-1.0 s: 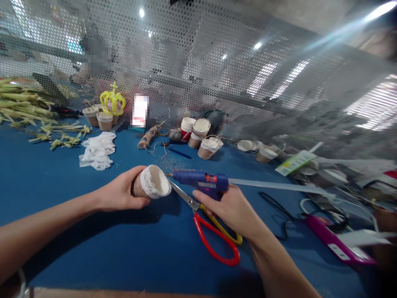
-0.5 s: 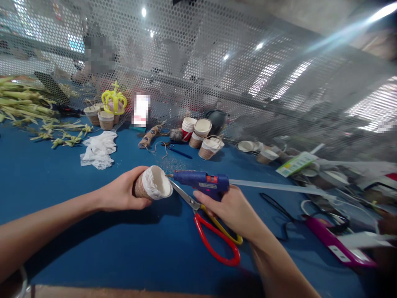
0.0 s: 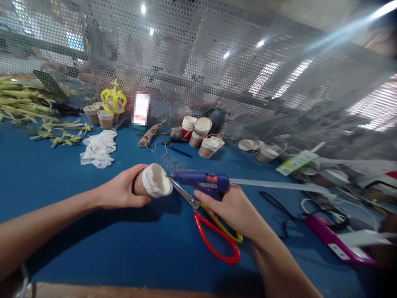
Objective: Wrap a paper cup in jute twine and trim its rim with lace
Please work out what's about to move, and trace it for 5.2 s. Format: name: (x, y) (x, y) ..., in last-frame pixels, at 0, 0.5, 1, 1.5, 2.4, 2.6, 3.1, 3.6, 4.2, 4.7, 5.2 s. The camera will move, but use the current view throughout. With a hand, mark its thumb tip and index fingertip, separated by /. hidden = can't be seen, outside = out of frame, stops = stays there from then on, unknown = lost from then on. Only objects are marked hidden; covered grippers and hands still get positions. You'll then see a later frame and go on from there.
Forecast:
twine-wrapped paper cup with lace rim: (153, 181) (154, 186) (153, 187) (153, 185) (153, 197) (153, 183) (150, 175) (151, 176) (149, 174) (148, 171) (147, 170)
left hand: (149, 200)/(155, 173) (149, 205)/(158, 177) (147, 204)/(158, 177) (146, 201)/(157, 175) (143, 220)/(164, 191) (149, 204)/(158, 175) (154, 193)/(148, 164) (154, 194)/(151, 161) (152, 190)/(150, 159) (152, 187)/(149, 158) (150, 184)/(147, 156)
right hand: (195, 190)/(194, 193) (194, 189)/(198, 199) (195, 190)/(201, 201) (197, 195)/(202, 205) (199, 193)/(202, 203) (201, 191)/(203, 201) (192, 187)/(188, 187) (194, 187)/(191, 190) (195, 187)/(192, 191) (195, 188)/(192, 192) (195, 191)/(192, 194)

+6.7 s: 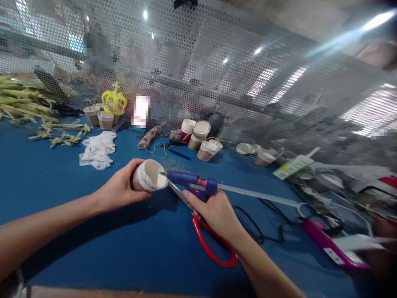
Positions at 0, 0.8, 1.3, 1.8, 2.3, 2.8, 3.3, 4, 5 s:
twine-wrapped paper cup with lace rim: (150, 176) (151, 183) (150, 172) (150, 173) (151, 179) (151, 184) (151, 186) stops
blue hot glue gun: (196, 184) (200, 180) (198, 172) (198, 176) (203, 179) (202, 183) (205, 183) stops
left hand: (152, 193)/(150, 166) (150, 200)/(154, 173) (153, 190)/(152, 163) (153, 189)/(151, 163) (149, 195)/(153, 168) (148, 203)/(157, 177) (146, 206)/(157, 180) (146, 206)/(155, 182) (145, 208)/(156, 184)
right hand: (185, 191)/(196, 208) (188, 191)/(207, 210) (194, 176)/(189, 189) (186, 180)/(181, 191) (189, 187)/(197, 205) (190, 192)/(207, 207) (192, 194)/(204, 204) (196, 194)/(211, 208) (196, 195)/(213, 211)

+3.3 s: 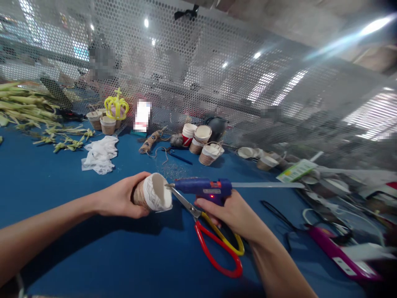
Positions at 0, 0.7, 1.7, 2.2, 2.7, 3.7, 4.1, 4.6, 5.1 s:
twine-wrapped paper cup with lace rim: (153, 192) (152, 192) (152, 193) (152, 194) (152, 194) (152, 189) (153, 191) (152, 185) (154, 184)
blue hot glue gun: (207, 189) (209, 190) (208, 190) (207, 190) (208, 190) (209, 188) (209, 186) (204, 190) (204, 181)
left hand: (148, 212)/(159, 185) (147, 213)/(157, 188) (146, 215)/(157, 189) (147, 215)/(158, 189) (146, 214)/(159, 188) (147, 207)/(157, 179) (147, 208)/(158, 180) (150, 201)/(155, 174) (154, 206)/(155, 170)
right hand: (194, 200)/(206, 211) (197, 201)/(214, 215) (198, 202)/(215, 218) (195, 202)/(214, 217) (197, 202)/(217, 219) (196, 200)/(217, 220) (196, 197)/(218, 219) (194, 199)/(216, 222) (200, 185)/(193, 194)

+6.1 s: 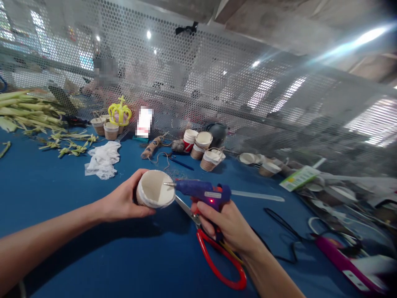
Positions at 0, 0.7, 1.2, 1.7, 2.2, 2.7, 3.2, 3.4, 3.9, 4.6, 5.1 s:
twine-wrapped paper cup with lace rim: (155, 190) (153, 188) (154, 190) (154, 194) (155, 201) (154, 202) (155, 203) (154, 203) (153, 201) (154, 203) (154, 206)
blue hot glue gun: (207, 193) (216, 193) (206, 189) (209, 193) (210, 194) (213, 196) (212, 200) stops
left hand: (156, 212)/(157, 178) (157, 215)/(157, 177) (155, 212)/(158, 176) (154, 217)/(159, 183) (154, 226)/(162, 191) (151, 229)/(161, 195) (152, 232)/(163, 202) (151, 232)/(162, 202) (152, 228)/(163, 197) (153, 232)/(168, 197) (151, 237)/(166, 201)
right hand: (195, 200)/(192, 209) (205, 199)/(199, 207) (199, 193)/(192, 203) (195, 202)/(199, 217) (199, 204)/(201, 215) (202, 205)/(204, 215) (200, 210)/(219, 230) (199, 209)/(218, 229) (200, 211)/(217, 227) (199, 213)/(216, 230) (200, 212)/(214, 227)

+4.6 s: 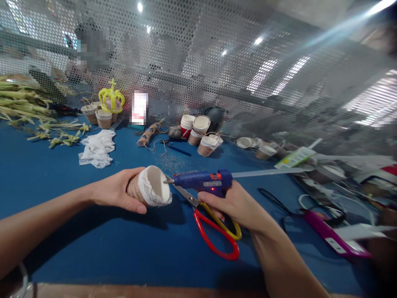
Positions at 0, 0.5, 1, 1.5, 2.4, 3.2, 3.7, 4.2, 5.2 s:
twine-wrapped paper cup with lace rim: (150, 186) (150, 190) (149, 184) (150, 186) (150, 175) (148, 173) (146, 170) (146, 168) (150, 174)
blue hot glue gun: (207, 181) (209, 182) (208, 183) (207, 184) (210, 180) (210, 180) (210, 181) (210, 182) (193, 172)
left hand: (149, 214)/(164, 181) (147, 219)/(163, 184) (147, 210)/(159, 174) (148, 211)/(157, 175) (151, 195)/(150, 162) (150, 192)/(148, 159) (149, 188)/(146, 156) (148, 186)/(145, 154) (155, 198)/(154, 161)
right hand: (195, 194)/(212, 209) (196, 193)/(210, 206) (197, 196)/(211, 210) (195, 194)/(214, 211) (196, 187)/(204, 201) (196, 188)/(203, 202) (195, 188)/(196, 192) (196, 190)/(211, 208) (192, 178)/(186, 182)

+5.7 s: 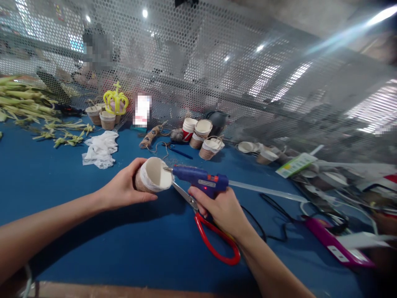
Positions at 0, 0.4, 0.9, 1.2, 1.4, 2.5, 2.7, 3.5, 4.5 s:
twine-wrapped paper cup with lace rim: (153, 176) (157, 184) (156, 184) (155, 189) (155, 192) (153, 175) (153, 174) (153, 176) (153, 180)
blue hot glue gun: (204, 180) (212, 179) (203, 183) (207, 181) (206, 184) (194, 172) (192, 173) (195, 176) (202, 178)
left hand: (157, 195)/(154, 165) (155, 207)/(159, 172) (156, 207)/(159, 174) (153, 211)/(161, 178) (151, 214)/(161, 179) (156, 199)/(153, 160) (157, 197)/(154, 160) (157, 199)/(155, 162) (154, 199)/(155, 169)
right hand: (189, 188)/(199, 207) (199, 186)/(198, 195) (192, 193)/(210, 208) (197, 191)/(215, 207) (196, 196)/(211, 209) (196, 179)/(189, 184) (194, 179)/(187, 185) (191, 180)/(184, 187) (190, 187)/(193, 200)

